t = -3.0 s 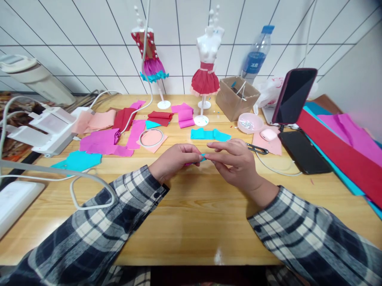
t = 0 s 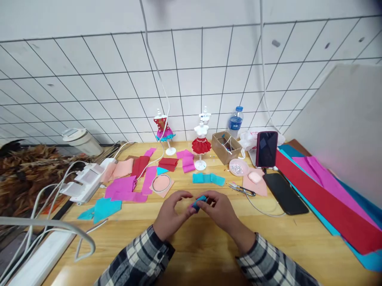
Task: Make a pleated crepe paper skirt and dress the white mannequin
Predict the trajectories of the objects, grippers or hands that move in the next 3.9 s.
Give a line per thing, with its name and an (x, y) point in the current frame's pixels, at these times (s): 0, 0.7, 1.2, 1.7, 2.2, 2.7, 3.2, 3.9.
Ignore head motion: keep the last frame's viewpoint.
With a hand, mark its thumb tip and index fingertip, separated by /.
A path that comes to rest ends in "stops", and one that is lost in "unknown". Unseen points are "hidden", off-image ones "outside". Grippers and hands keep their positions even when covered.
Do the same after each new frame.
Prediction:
teal and magenta pleated crepe paper skirt: (199, 203) (198, 203) (197, 212) (193, 207) (188, 192) (192, 187) (194, 187) (195, 187)
left hand: (197, 208)/(193, 199) (193, 204)/(193, 194) (190, 191)/(189, 193) (189, 209)/(192, 201) (189, 182)/(186, 186) (186, 179)/(186, 181) (191, 184)/(193, 180) (187, 178)/(187, 175)
right hand: (195, 203)/(195, 202) (198, 199)/(197, 200) (197, 194)/(194, 191) (197, 217)/(197, 212) (190, 187)/(191, 190) (199, 183)/(199, 185) (197, 188)/(196, 184) (196, 186)/(195, 179)

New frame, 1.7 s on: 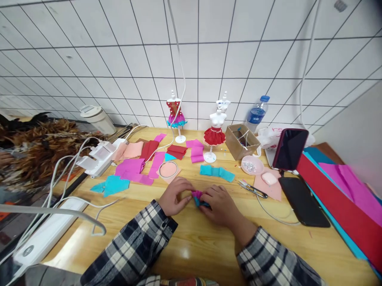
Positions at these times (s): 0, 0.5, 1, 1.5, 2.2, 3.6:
teal and magenta pleated crepe paper skirt: (198, 198) (195, 184) (200, 179) (203, 179) (204, 179) (206, 183)
left hand: (194, 199)/(197, 192) (198, 173)/(194, 177) (195, 169)/(194, 171) (199, 175)/(202, 172) (196, 168)/(197, 166) (203, 173)/(203, 167)
right hand: (201, 208)/(200, 203) (199, 179)/(199, 182) (209, 175)/(208, 178) (206, 181)/(207, 176) (206, 179)/(206, 171) (208, 176)/(207, 176)

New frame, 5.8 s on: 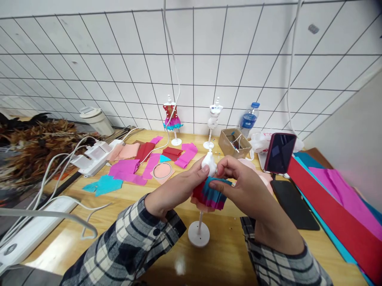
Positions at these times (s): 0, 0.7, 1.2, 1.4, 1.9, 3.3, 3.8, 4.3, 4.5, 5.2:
teal and magenta pleated crepe paper skirt: (214, 193) (212, 197) (208, 200) (206, 195) (204, 199) (197, 195) (198, 201) (200, 200) (200, 202) (201, 204)
white mannequin with red skirt: (206, 188) (205, 190) (203, 194) (201, 189) (198, 191) (187, 195) (192, 199) (198, 197) stops
left hand: (210, 168)/(218, 160) (211, 178)/(219, 167) (211, 188)/(220, 173) (206, 184)/(214, 173) (207, 188)/(214, 172) (187, 187)/(196, 170) (193, 193)/(198, 168) (197, 195)/(205, 177) (198, 194)/(204, 176) (196, 197)/(201, 176)
right hand: (211, 184)/(221, 178) (211, 183)/(225, 180) (208, 186)/(216, 177) (211, 188)/(214, 173) (209, 185)/(212, 183) (205, 186)/(202, 179) (197, 190)/(209, 187) (200, 188)/(205, 180) (200, 190)/(209, 184) (203, 198)/(204, 179)

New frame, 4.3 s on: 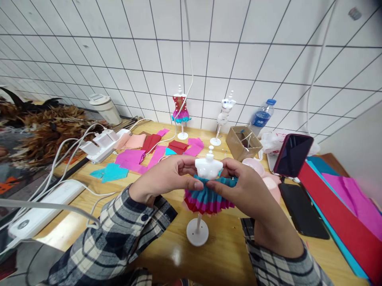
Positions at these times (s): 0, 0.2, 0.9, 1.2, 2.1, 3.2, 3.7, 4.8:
teal and magenta pleated crepe paper skirt: (207, 196) (208, 198) (209, 200) (206, 199) (207, 197) (199, 220) (200, 213) (193, 187)
white mannequin with red skirt: (206, 192) (206, 193) (206, 195) (204, 196) (207, 192) (199, 214) (200, 208) (191, 183)
left hand: (205, 191)/(214, 172) (207, 190)/(212, 171) (204, 192)/(210, 171) (202, 188)/(203, 161) (203, 189)/(205, 161) (191, 204)/(203, 176) (194, 196)/(205, 165) (185, 181)/(187, 159)
right hand: (207, 184)/(213, 176) (208, 185)/(217, 181) (212, 194)/(212, 175) (213, 193)/(222, 176) (208, 184)/(211, 177) (207, 204)/(211, 184) (207, 197)/(206, 168) (205, 190)/(203, 182)

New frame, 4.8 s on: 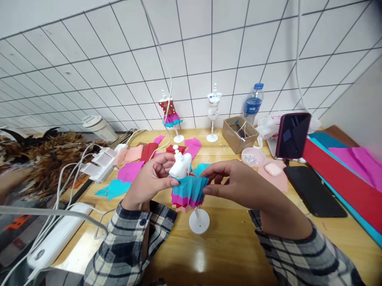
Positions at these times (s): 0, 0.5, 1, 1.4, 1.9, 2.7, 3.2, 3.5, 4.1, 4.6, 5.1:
teal and magenta pleated crepe paper skirt: (189, 191) (194, 195) (192, 195) (195, 199) (194, 197) (195, 199) (194, 202) (191, 206) (186, 208) (175, 190) (177, 195)
white mannequin with red skirt: (186, 188) (193, 190) (193, 189) (196, 191) (195, 191) (194, 192) (193, 197) (191, 200) (189, 201) (175, 184) (177, 186)
left hand: (178, 187)/(179, 163) (188, 191)/(189, 161) (191, 188)/(189, 159) (197, 191)/(194, 159) (195, 192)/(194, 162) (196, 194)/(195, 164) (189, 194)/(205, 171) (190, 196)/(208, 178) (198, 202)/(203, 191) (181, 178)/(180, 163) (181, 185)/(180, 168)
right hand: (201, 192)/(199, 184) (199, 193)/(204, 185) (196, 196)/(197, 179) (196, 188)/(201, 182) (200, 189)/(203, 185) (205, 188)/(207, 179) (200, 191)/(212, 178) (200, 190)/(211, 177) (198, 187)/(207, 176) (186, 199)/(194, 192) (193, 197)/(193, 201)

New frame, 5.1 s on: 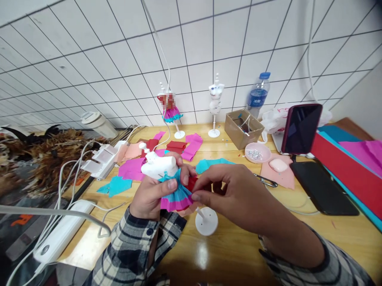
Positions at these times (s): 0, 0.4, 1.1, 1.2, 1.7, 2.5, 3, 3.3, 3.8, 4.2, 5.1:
teal and magenta pleated crepe paper skirt: (176, 195) (179, 192) (170, 212) (170, 214) (173, 196) (174, 194) (173, 196) (181, 192) (168, 169) (184, 185) (192, 181)
white mannequin with red skirt: (175, 185) (175, 184) (162, 206) (162, 207) (163, 189) (161, 188) (157, 190) (164, 193) (180, 174) (190, 172) (191, 176)
left hand: (180, 184)/(179, 165) (178, 185)/(175, 165) (155, 228)/(155, 199) (155, 229)/(156, 199) (170, 191)/(167, 173) (171, 191)/(164, 170) (170, 197)/(160, 174) (183, 197)/(165, 167) (192, 185)/(171, 144) (195, 194)/(183, 144) (192, 166)/(189, 157)
right hand: (194, 196)/(193, 200) (198, 190)/(198, 194) (189, 199)/(183, 195) (189, 198)/(184, 196) (189, 198)/(188, 197) (182, 201)/(185, 194) (186, 197)/(184, 194) (186, 196)/(181, 193) (184, 191)/(182, 174) (197, 182)/(192, 167) (200, 168)/(208, 162)

